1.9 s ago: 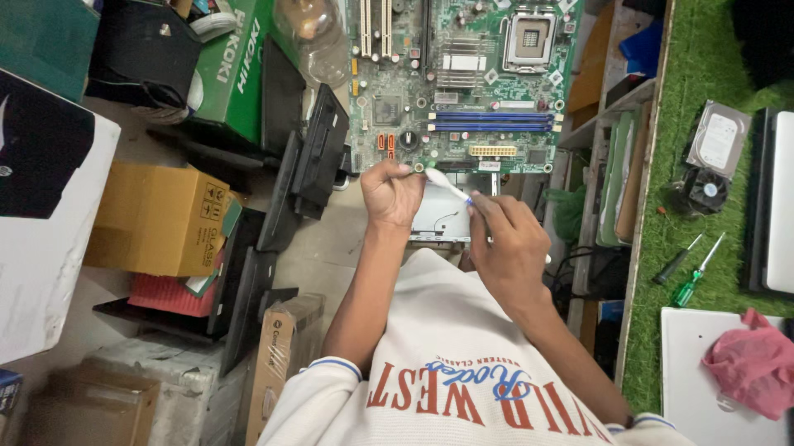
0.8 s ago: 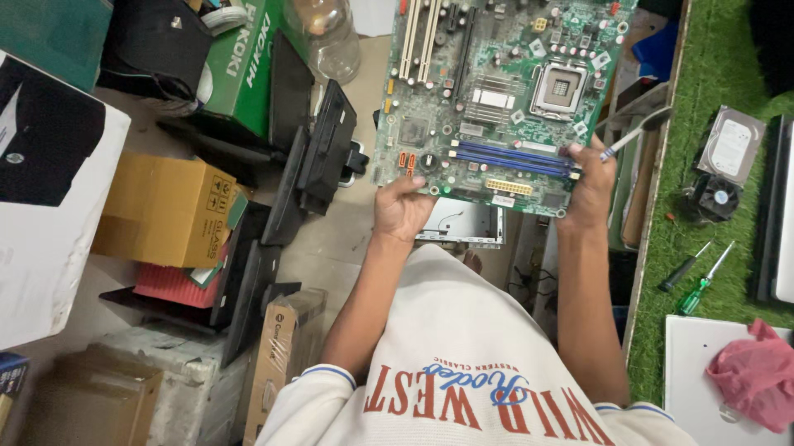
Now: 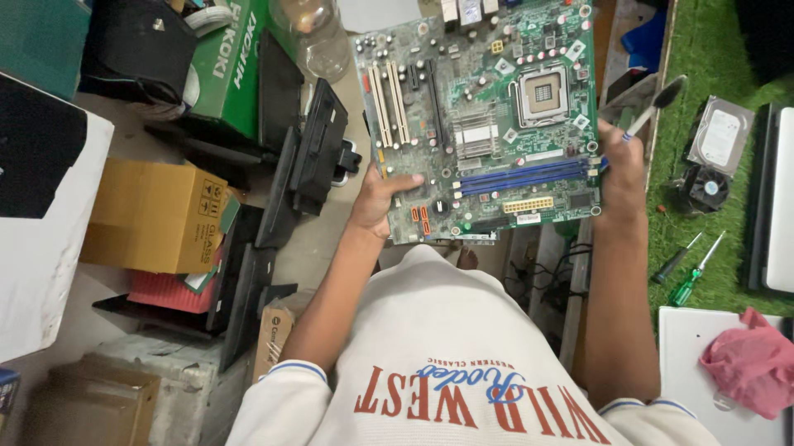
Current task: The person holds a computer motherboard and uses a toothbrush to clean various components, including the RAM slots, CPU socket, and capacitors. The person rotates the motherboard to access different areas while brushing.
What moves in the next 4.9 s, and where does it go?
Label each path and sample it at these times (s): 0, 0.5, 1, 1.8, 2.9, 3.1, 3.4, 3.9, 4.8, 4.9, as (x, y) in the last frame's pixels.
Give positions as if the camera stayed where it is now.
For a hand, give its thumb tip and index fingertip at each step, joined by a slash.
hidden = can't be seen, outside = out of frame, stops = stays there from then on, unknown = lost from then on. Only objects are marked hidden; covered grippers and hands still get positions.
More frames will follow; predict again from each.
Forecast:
green computer motherboard: (476, 121) (469, 116) (442, 95) (448, 97) (432, 98) (416, 86) (403, 79) (412, 75) (408, 66) (408, 67)
white and blue toothbrush: (628, 135) (613, 134) (479, 243) (462, 238) (606, 138) (588, 159) (539, 143) (523, 142) (545, 121) (534, 126)
left hand: (419, 180)/(421, 139) (411, 172)/(409, 136) (405, 168)/(394, 129) (414, 169)/(406, 131) (390, 169)/(379, 125) (384, 162)/(377, 122) (385, 149)/(376, 115) (392, 145)/(384, 112) (386, 141)/(376, 106) (389, 142)/(379, 108)
right hand: (614, 135)/(574, 119) (598, 135)/(579, 125) (460, 215)/(467, 178) (433, 227)/(439, 178) (574, 118)/(563, 137) (588, 142)/(560, 145) (537, 147)/(541, 147) (525, 139)/(531, 141) (531, 126)/(537, 128) (529, 126)/(533, 132)

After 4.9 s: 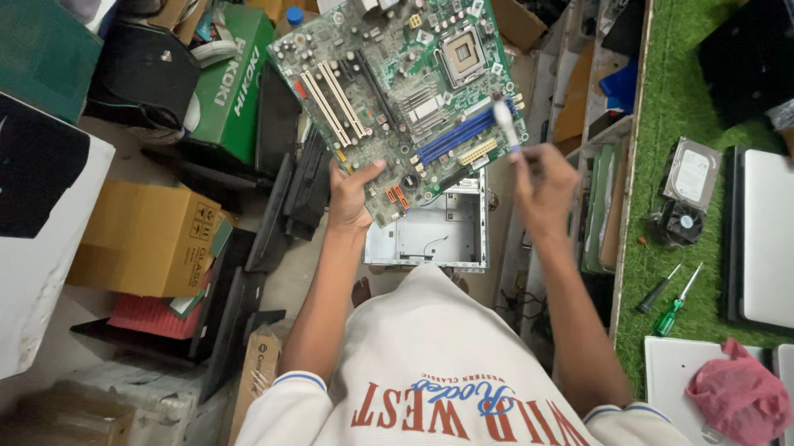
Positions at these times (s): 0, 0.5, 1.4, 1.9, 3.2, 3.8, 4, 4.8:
white and blue toothbrush: (517, 154) (512, 160) (515, 134) (507, 137) (507, 140) (556, 125) (569, 119) (519, 151)
right hand: (513, 154)/(517, 159) (505, 162)/(510, 168) (495, 145)/(494, 137) (494, 147)/(496, 139) (494, 153)/(495, 145) (534, 136)/(539, 135) (548, 127)/(556, 128) (510, 160)/(508, 157)

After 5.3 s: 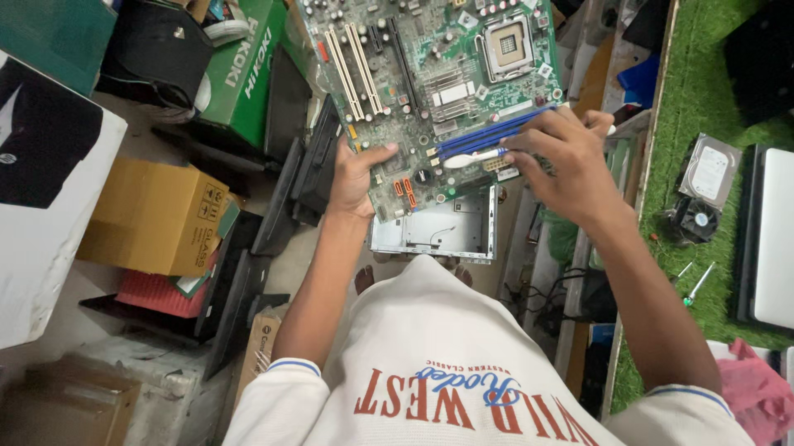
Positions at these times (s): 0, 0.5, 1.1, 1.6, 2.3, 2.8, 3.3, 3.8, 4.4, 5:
white and blue toothbrush: (524, 147) (551, 134) (560, 135) (619, 121) (618, 121) (602, 128) (611, 125) (578, 121) (565, 141) (496, 152)
left hand: (395, 148)/(387, 109) (390, 151)/(384, 114) (394, 152)/(388, 115) (397, 151)/(391, 115) (403, 152)/(399, 121) (402, 151)/(399, 121) (400, 153)/(396, 125) (404, 156)/(397, 126) (401, 152)/(394, 125) (408, 155)/(404, 130)
right hand: (514, 156)/(512, 151) (526, 143)/(527, 139) (549, 146)/(553, 145) (599, 129)/(601, 128) (599, 130)/(595, 129) (583, 137)/(588, 138) (591, 126)/(595, 130) (548, 126)/(541, 115) (541, 135)/(541, 127) (448, 166)/(487, 132)

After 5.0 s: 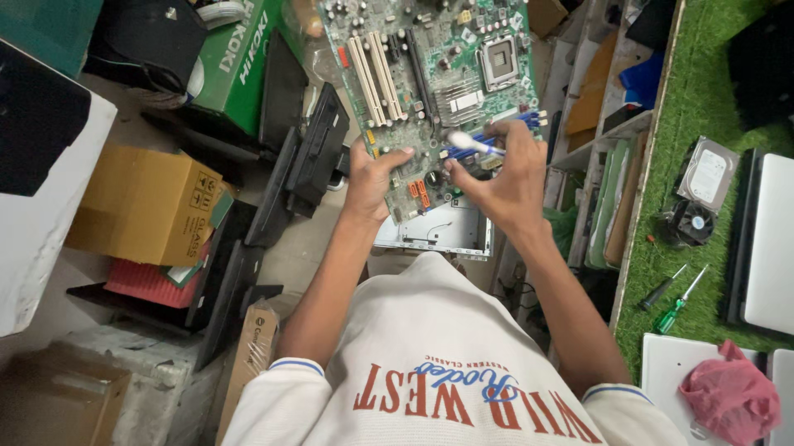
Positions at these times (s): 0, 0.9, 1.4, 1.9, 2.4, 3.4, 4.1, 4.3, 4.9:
green computer motherboard: (434, 89) (422, 84) (423, 84) (424, 83) (420, 76) (418, 101) (428, 112) (436, 113) (441, 117)
white and blue toothbrush: (499, 151) (488, 200) (469, 199) (478, 200) (474, 200) (574, 191) (633, 146) (619, 144) (609, 141)
left hand: (409, 152)/(405, 126) (410, 147)/(405, 124) (421, 148)/(413, 127) (423, 149)/(415, 128) (424, 149)/(414, 127) (373, 162)/(366, 125) (377, 178)/(375, 143) (379, 180)/(377, 144) (382, 183)/(379, 145)
right hand: (449, 164)/(490, 130) (484, 199)/(481, 189) (459, 200)/(457, 197) (472, 197)/(471, 187) (466, 200)/(466, 190) (569, 184)/(573, 184) (625, 157)/(630, 151) (592, 156)/(604, 152) (585, 159)/(595, 155)

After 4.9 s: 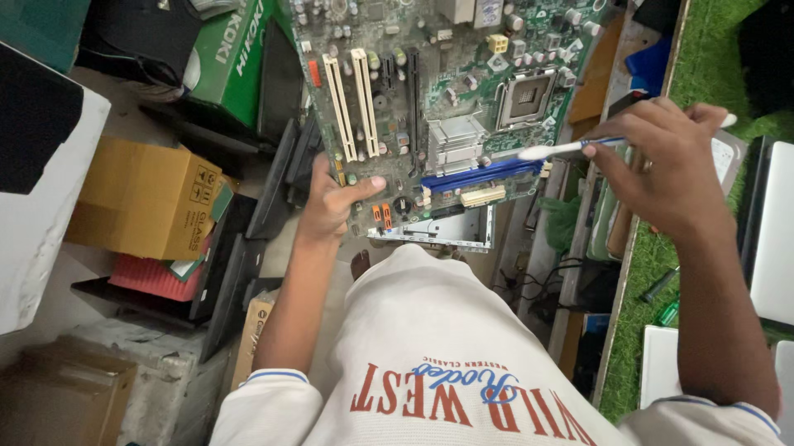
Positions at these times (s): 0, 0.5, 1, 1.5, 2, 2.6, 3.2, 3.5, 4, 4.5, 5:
green computer motherboard: (440, 116) (440, 109) (422, 94) stops
white and blue toothbrush: (617, 140) (604, 167) (602, 183) (609, 171) (588, 158) (603, 158) (590, 160) (587, 152) (585, 156) (584, 168) (567, 183)
left hand: (379, 185)/(376, 146) (381, 176)/(380, 138) (376, 158)/(369, 121) (375, 160)/(370, 122) (376, 162)/(370, 125) (374, 160)/(369, 121) (377, 159)/(372, 118) (377, 157)/(374, 119) (380, 160)/(373, 120) (383, 159)/(380, 122) (378, 149)/(379, 114)
right hand: (591, 159)/(601, 154) (583, 187)/(588, 171) (583, 183)/(588, 179) (592, 179)/(597, 173) (576, 174)/(577, 163) (577, 166)/(588, 158) (571, 173)/(581, 166) (569, 167)/(580, 158) (567, 170)/(574, 165) (562, 171)/(571, 172) (552, 186)/(558, 185)

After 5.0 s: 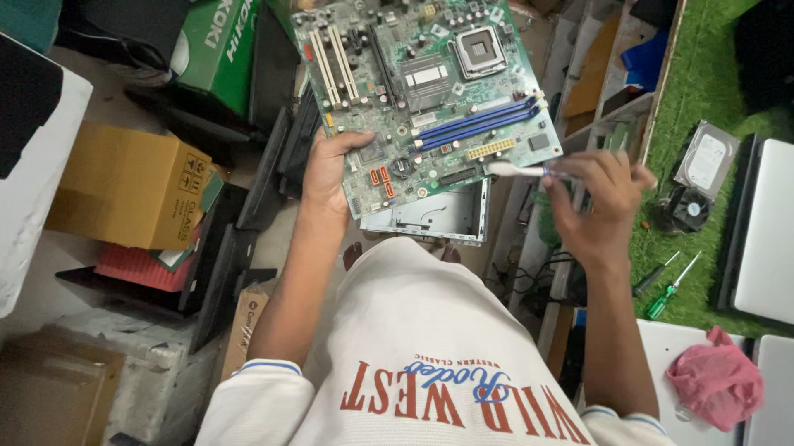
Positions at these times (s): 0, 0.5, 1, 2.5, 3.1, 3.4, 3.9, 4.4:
green computer motherboard: (417, 82) (401, 73) (407, 71) (415, 76) (408, 63) (411, 62) (410, 61) (413, 67)
white and blue toothbrush: (561, 173) (555, 171) (588, 148) (573, 157) (580, 154) (578, 154) (583, 154) (565, 163)
left hand: (369, 138)/(370, 101) (360, 130)/(356, 94) (359, 133)/(356, 91) (362, 137)/(363, 91) (358, 134)/(357, 89) (358, 134)/(353, 84) (356, 135)/(351, 86) (355, 135)/(351, 91)
right hand: (545, 177)/(551, 175) (547, 174)/(550, 170) (573, 159)/(576, 155) (564, 165)/(568, 167) (560, 160)/(565, 160) (558, 160)/(564, 164) (561, 161)/(565, 159) (549, 173)/(549, 167)

